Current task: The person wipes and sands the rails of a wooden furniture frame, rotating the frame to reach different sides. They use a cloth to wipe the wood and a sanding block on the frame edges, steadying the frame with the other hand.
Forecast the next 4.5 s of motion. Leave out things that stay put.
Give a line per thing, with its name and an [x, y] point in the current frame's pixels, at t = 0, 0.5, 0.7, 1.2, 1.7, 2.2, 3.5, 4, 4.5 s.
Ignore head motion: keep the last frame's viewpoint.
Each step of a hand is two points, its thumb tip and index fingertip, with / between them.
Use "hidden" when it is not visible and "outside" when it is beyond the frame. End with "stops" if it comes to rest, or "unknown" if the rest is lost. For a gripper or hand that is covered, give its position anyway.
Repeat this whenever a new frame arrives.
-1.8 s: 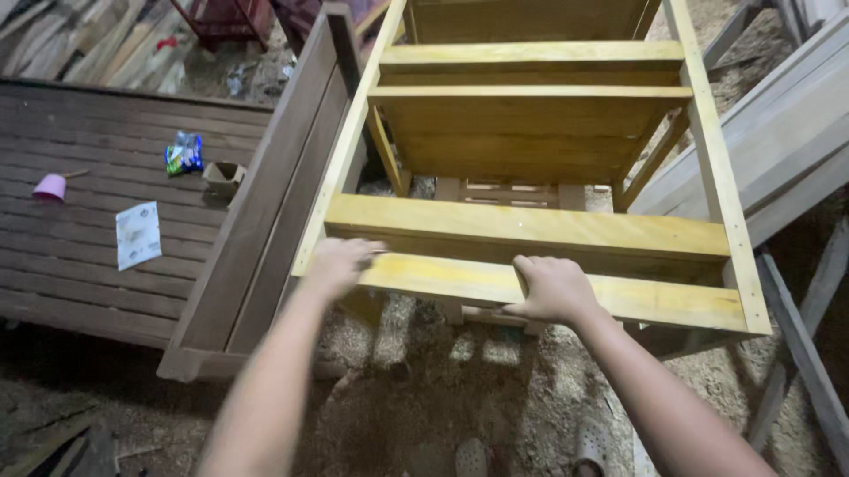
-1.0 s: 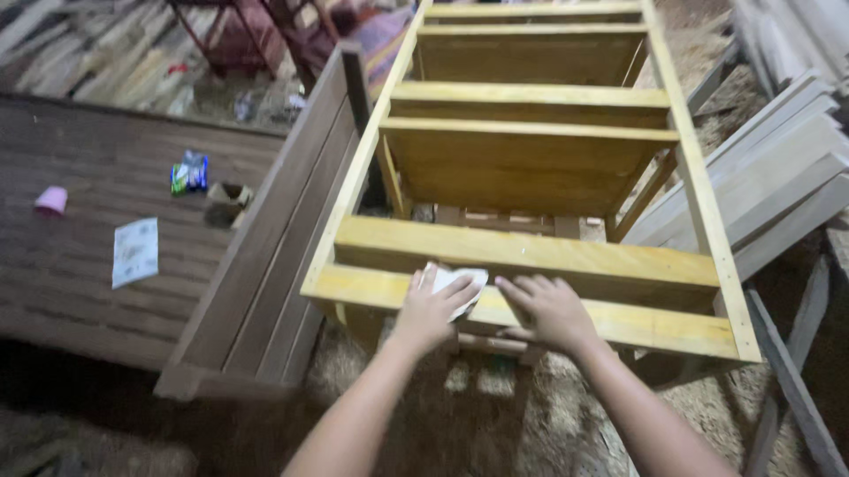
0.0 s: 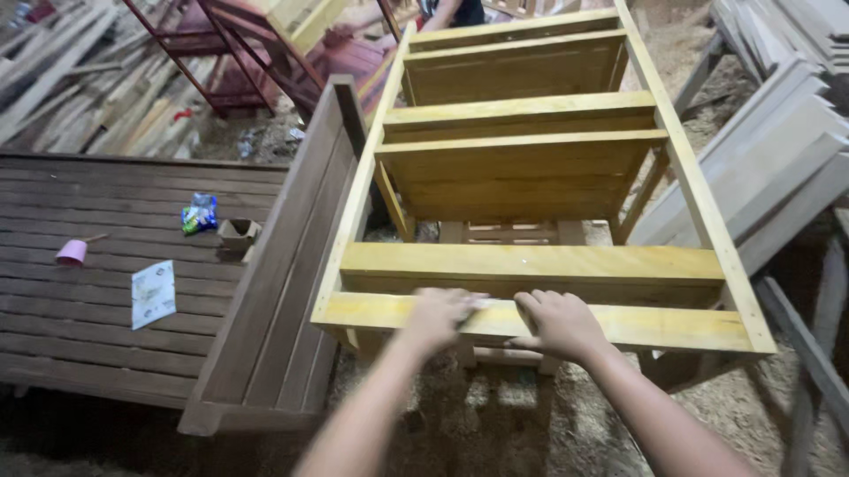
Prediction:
white cloth-like sanding sheet: [475, 305] [437, 298] [401, 298] [391, 303] [376, 305] [490, 312] hidden hidden hidden
left hand: [449, 311]/[468, 295] [441, 304]/[439, 299] [418, 303]/[412, 295] [394, 300]/[379, 303] [392, 307]/[383, 306] [477, 319]/[475, 308] [676, 331]/[687, 307] [585, 319]/[602, 303] [553, 313]/[555, 301]
right hand: [511, 342]/[519, 300] [513, 345]/[523, 305] [514, 345]/[522, 303] [518, 346]/[526, 303] [521, 350]/[536, 310] [593, 328]/[616, 280] [669, 353]/[743, 292] [662, 348]/[745, 289] [661, 347]/[742, 288]

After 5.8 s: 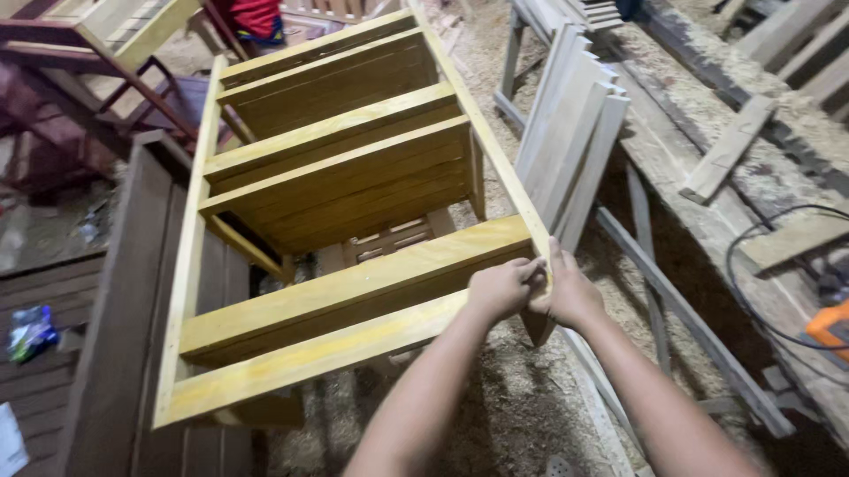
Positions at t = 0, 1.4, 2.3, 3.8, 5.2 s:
white cloth-like sanding sheet: [536, 276] [463, 284] [511, 281] hidden [443, 299]
left hand: [527, 286]/[528, 272] [469, 291]/[464, 297] [514, 281]/[510, 274] [470, 314]/[479, 284] [438, 344]/[467, 325]
right hand: [517, 303]/[558, 233] [497, 311]/[540, 240] [526, 305]/[577, 252] [546, 290]/[606, 256] [543, 280]/[580, 250]

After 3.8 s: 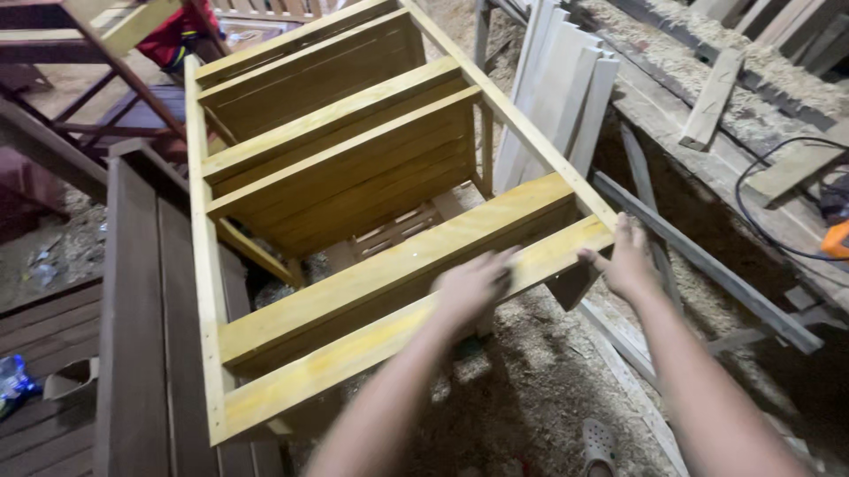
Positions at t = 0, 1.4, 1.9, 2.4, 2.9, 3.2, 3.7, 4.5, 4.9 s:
white cloth-like sanding sheet: hidden [478, 271] [325, 353] [564, 241] [564, 232] [468, 281] [548, 245] [342, 339] [518, 250]
left hand: [511, 280]/[514, 249] [478, 318]/[507, 293] [340, 392]/[363, 369] [571, 274]/[585, 251] [570, 272]/[576, 245] [473, 312]/[498, 294] [550, 280]/[566, 266] [330, 352]/[373, 332] [514, 292]/[543, 263]
right hand: [575, 249]/[627, 207] [575, 237]/[604, 204] [586, 233]/[601, 203] [610, 240]/[613, 198] [607, 214]/[590, 209] [618, 203]/[596, 207] [631, 205]/[601, 213] [566, 235]/[568, 212] [560, 241]/[558, 212]

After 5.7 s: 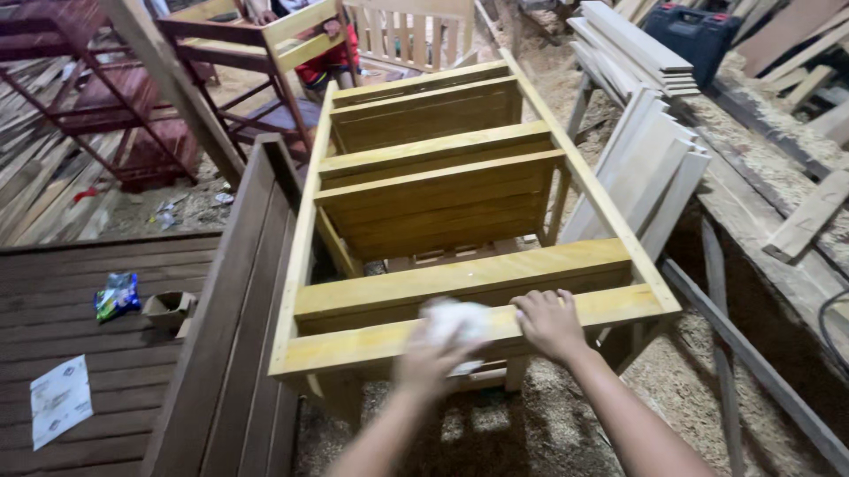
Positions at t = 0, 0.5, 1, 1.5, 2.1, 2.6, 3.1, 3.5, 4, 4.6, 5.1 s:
white cloth-like sanding sheet: [455, 327] [340, 345] [295, 347] [299, 347] [284, 345] [286, 351] [282, 352] [352, 348] [293, 429] [276, 349] [275, 339]
left hand: [443, 356]/[479, 338] [343, 370]/[371, 357] [318, 365]/[324, 345] [326, 352]/[326, 340] [304, 346]/[304, 340] [303, 358]/[307, 347] [303, 363]/[293, 347] [361, 357]/[362, 336] [292, 414]/[272, 405] [291, 353]/[290, 342] [278, 346]/[283, 341]
right hand: [519, 314]/[518, 301] [504, 308]/[514, 310] [462, 314]/[471, 319] [461, 316]/[472, 322] [462, 317]/[471, 325] [460, 314]/[471, 323] [390, 342]/[406, 334] [396, 339]/[405, 330] [400, 344]/[403, 333] [397, 346]/[409, 337] [390, 348]/[401, 333]

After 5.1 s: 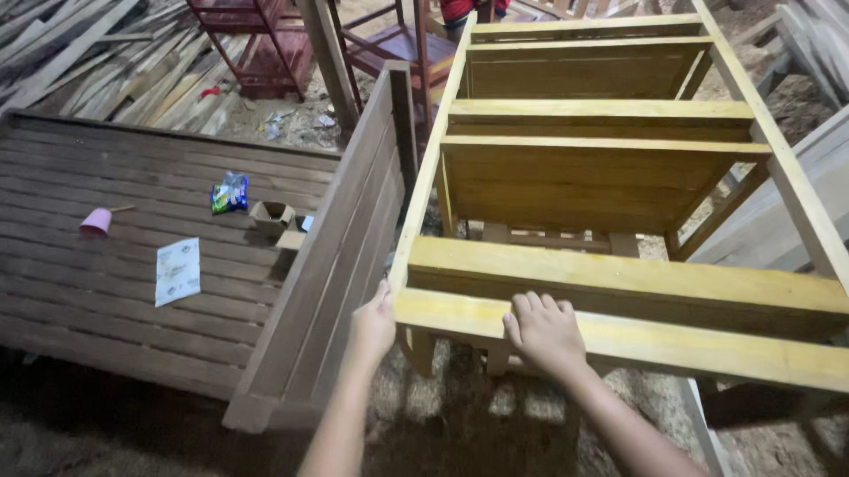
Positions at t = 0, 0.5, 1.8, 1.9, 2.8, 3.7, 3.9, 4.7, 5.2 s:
white cloth-like sanding sheet: [389, 272] [392, 265] [441, 315] [501, 321] [490, 306] [406, 291] [600, 316] [651, 319] [454, 296]
left hand: [391, 280]/[393, 275] [399, 283]/[400, 267] [489, 335]/[493, 311] [541, 351]/[551, 334] [520, 326]/[526, 295] [439, 296]/[441, 281] [611, 350]/[629, 331] [656, 371]/[710, 361] [456, 342]/[494, 322]
right hand: [507, 314]/[520, 302] [513, 315]/[527, 307] [547, 298]/[539, 296] [575, 288]/[559, 288] [700, 331]/[701, 309] [702, 330]/[701, 307] [707, 330]/[705, 308] [732, 329]/[731, 304] [788, 359]/outside

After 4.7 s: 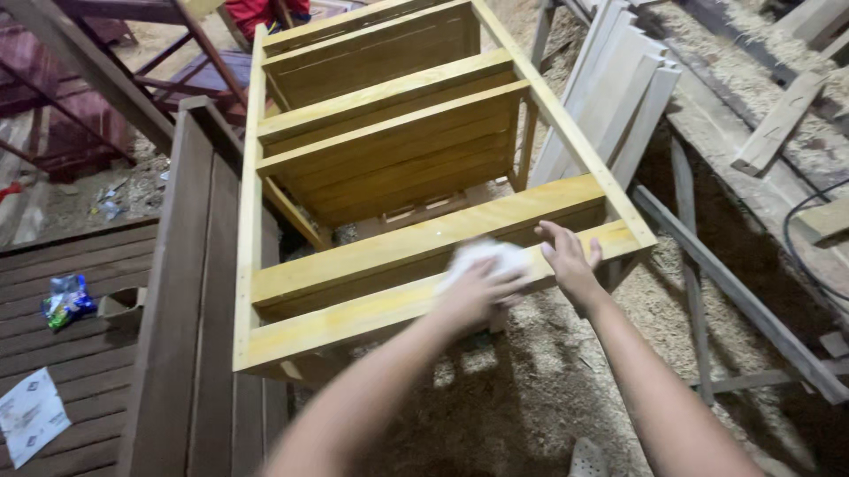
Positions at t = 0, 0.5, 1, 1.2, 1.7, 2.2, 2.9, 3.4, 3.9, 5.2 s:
white cloth-like sanding sheet: [484, 264] [317, 316] [563, 241] [459, 285] [503, 272] [584, 250] [292, 337] [410, 243] [545, 186] [506, 158]
left hand: [503, 304]/[533, 280] [338, 356]/[364, 323] [563, 277]/[599, 255] [456, 316]/[496, 302] [508, 306]/[507, 298] [589, 278]/[583, 273] [290, 370]/[294, 357] [441, 216]/[431, 201] [574, 179]/[569, 172] [531, 179]/[516, 145]
right hand: [543, 246]/[540, 225] [592, 251]/[627, 210] [608, 266]/[608, 228] [611, 266]/[605, 236] [609, 261]/[599, 233] [623, 217]/[603, 226] [629, 217]/[625, 218] [601, 214]/[597, 211] [585, 234]/[586, 246] [519, 136]/[504, 109]

